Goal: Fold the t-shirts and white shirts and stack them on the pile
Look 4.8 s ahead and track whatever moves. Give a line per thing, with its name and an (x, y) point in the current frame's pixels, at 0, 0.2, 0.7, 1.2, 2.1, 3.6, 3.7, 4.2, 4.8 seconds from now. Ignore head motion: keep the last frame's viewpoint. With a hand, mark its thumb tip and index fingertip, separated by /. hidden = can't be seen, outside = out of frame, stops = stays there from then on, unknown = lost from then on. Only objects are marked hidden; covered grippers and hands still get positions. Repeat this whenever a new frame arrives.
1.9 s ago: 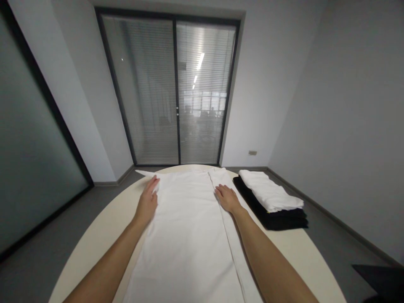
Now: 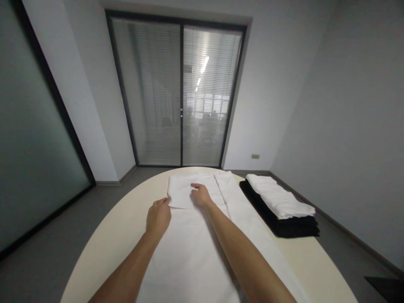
white shirt: (199, 231) (200, 231) (200, 232) (200, 232) (206, 237) (220, 239) (219, 238) (223, 238) (226, 241)
left hand: (165, 206)/(170, 199) (164, 206)/(168, 200) (166, 206)/(167, 203) (166, 207)/(168, 201) (173, 201)/(171, 198) (211, 228)/(203, 212) (209, 226)/(203, 211) (212, 266)/(206, 257) outside
right hand: (194, 191)/(192, 185) (195, 191)/(194, 188) (194, 191)/(193, 189) (173, 200)/(174, 192) (202, 213)/(202, 200) (205, 204)/(208, 194) (204, 202)/(208, 195) (207, 199)/(210, 204) (211, 201)/(209, 200)

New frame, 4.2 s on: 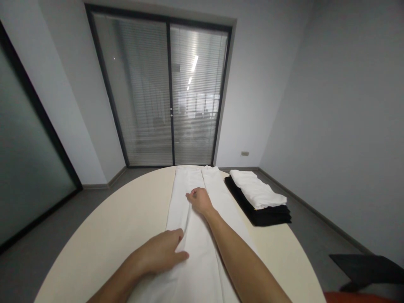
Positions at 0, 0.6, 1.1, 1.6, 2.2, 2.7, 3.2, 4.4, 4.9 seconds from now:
white shirt: (199, 229) (201, 231) (203, 232) stops
left hand: (184, 254)/(180, 247) outside/(207, 299) outside outside outside outside outside/(237, 295) (188, 222)/(191, 215) (181, 215)/(180, 203)
right hand: (188, 194)/(191, 198) (192, 196)/(190, 195) (192, 196)/(191, 195) (194, 195)/(191, 193) (200, 197)/(197, 194) (198, 199)/(198, 196) (198, 200)/(198, 195) (194, 217)/(194, 203) (191, 193)/(196, 196)

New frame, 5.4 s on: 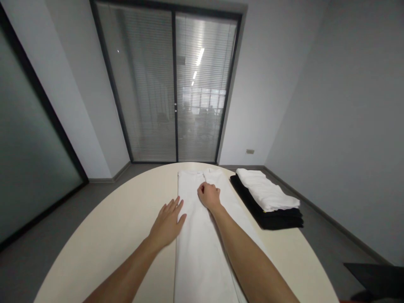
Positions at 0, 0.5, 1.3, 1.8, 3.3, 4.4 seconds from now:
white shirt: (209, 230) (210, 231) (208, 227) (206, 222) (204, 226) (205, 231)
left hand: (185, 215)/(184, 201) (183, 213)/(183, 203) (184, 216)/(184, 205) (182, 214)/(184, 203) (176, 196)/(177, 189) (197, 227)/(207, 226)
right hand: (200, 188)/(200, 188) (201, 192)/(198, 190) (182, 188)/(178, 185) (176, 182)/(175, 176) (196, 187)/(197, 184) (209, 201)/(202, 198)

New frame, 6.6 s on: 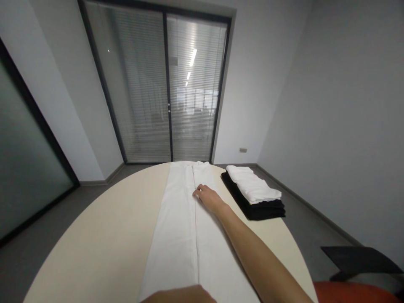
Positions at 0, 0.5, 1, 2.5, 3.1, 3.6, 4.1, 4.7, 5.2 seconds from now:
right hand: (199, 196)/(194, 196) (198, 195)/(195, 196) (198, 197)/(192, 192) (193, 188)/(199, 187) (192, 185)/(193, 186) (185, 189)/(187, 192) (182, 188)/(183, 185) (182, 186)/(185, 183) (182, 192)/(183, 185)

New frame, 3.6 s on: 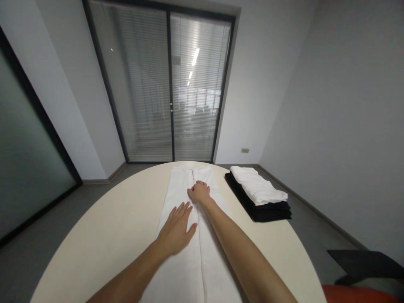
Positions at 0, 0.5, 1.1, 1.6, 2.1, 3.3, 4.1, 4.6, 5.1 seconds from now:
left hand: (195, 224)/(193, 208) (178, 207)/(175, 195) (167, 204)/(169, 195) (165, 203)/(168, 195) (180, 211)/(177, 196) (190, 233)/(198, 236) (195, 259)/(203, 262) (198, 284)/(203, 278) (202, 243)/(202, 220)
right hand: (189, 190)/(192, 192) (187, 189)/(188, 186) (187, 187)/(190, 184) (187, 193)/(188, 186) (188, 193)/(187, 188) (191, 192)/(190, 188) (190, 189)/(189, 186) (191, 190)/(189, 188) (191, 190)/(191, 184)

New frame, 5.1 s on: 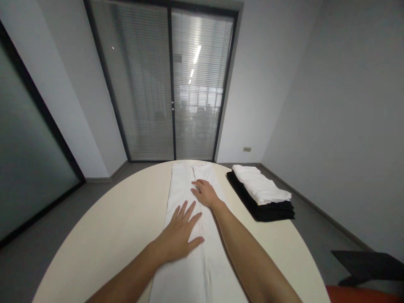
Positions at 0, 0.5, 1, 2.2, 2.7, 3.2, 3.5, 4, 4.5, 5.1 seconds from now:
left hand: (203, 243)/(204, 220) (196, 230)/(196, 215) (178, 206)/(174, 194) unknown
right hand: (192, 189)/(192, 183) (192, 194)/(192, 186) (193, 181)/(193, 183) (189, 174)/(191, 174) (193, 171)/(193, 170) (184, 174)/(185, 170) (186, 174)/(188, 174) (185, 198)/(188, 187) (189, 201)/(193, 188) (203, 212)/(210, 198)

